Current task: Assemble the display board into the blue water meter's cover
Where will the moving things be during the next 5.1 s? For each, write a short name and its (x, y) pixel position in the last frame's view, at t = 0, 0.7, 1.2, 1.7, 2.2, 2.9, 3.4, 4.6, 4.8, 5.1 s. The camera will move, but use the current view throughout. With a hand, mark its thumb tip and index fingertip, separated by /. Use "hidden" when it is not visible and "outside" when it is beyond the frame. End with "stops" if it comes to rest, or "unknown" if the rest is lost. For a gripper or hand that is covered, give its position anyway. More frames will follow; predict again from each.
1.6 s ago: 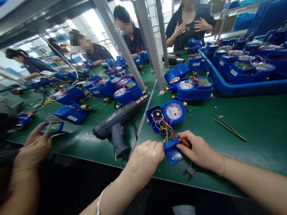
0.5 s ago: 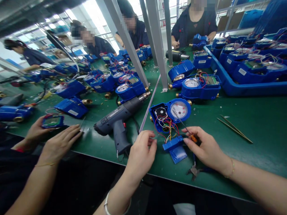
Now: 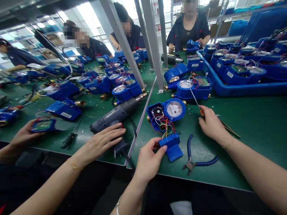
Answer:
display board in blue plastic holder: (171, 146) (168, 143) (169, 142) (171, 141) (170, 146) (168, 150) (167, 153) (192, 126) stops
orange and black screwdriver: (201, 112) (194, 117) (187, 118) stops
left hand: (167, 146)/(165, 141) (162, 145)/(160, 140) (169, 143)/(157, 133) (167, 142)/(167, 135) (165, 144)/(170, 140) (163, 144)/(165, 138) (161, 180)/(163, 136) (155, 112)/(156, 102) (145, 113)/(145, 105) (143, 122)/(143, 117)
right hand: (198, 115)/(198, 106) (190, 123)/(190, 115) (193, 122)/(194, 113) (186, 137)/(184, 133) (175, 129)/(173, 133) (177, 139)/(172, 127) (176, 177)/(170, 145) (199, 121)/(184, 121) (200, 121)/(184, 122) (199, 123)/(183, 125)

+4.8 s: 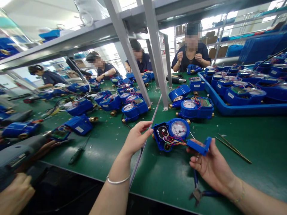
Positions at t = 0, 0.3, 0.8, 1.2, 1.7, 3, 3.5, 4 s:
display board in blue plastic holder: (199, 147) (200, 146) (197, 141) (195, 140) (193, 141) (183, 152) (185, 159) (182, 160)
left hand: (153, 131)/(153, 123) (151, 140)/(151, 134) (149, 122)/(153, 121) (151, 130)/(151, 125) (170, 142)/(172, 134) (175, 155)/(177, 157) (187, 152)/(193, 142) (167, 165)/(167, 159)
right hand: (207, 142)/(191, 141) (206, 143)/(190, 145) (203, 144)/(190, 147) (202, 142)/(190, 146) (201, 140)/(189, 148) (182, 169)/(184, 164) (188, 163)/(188, 140) (188, 166)/(184, 151)

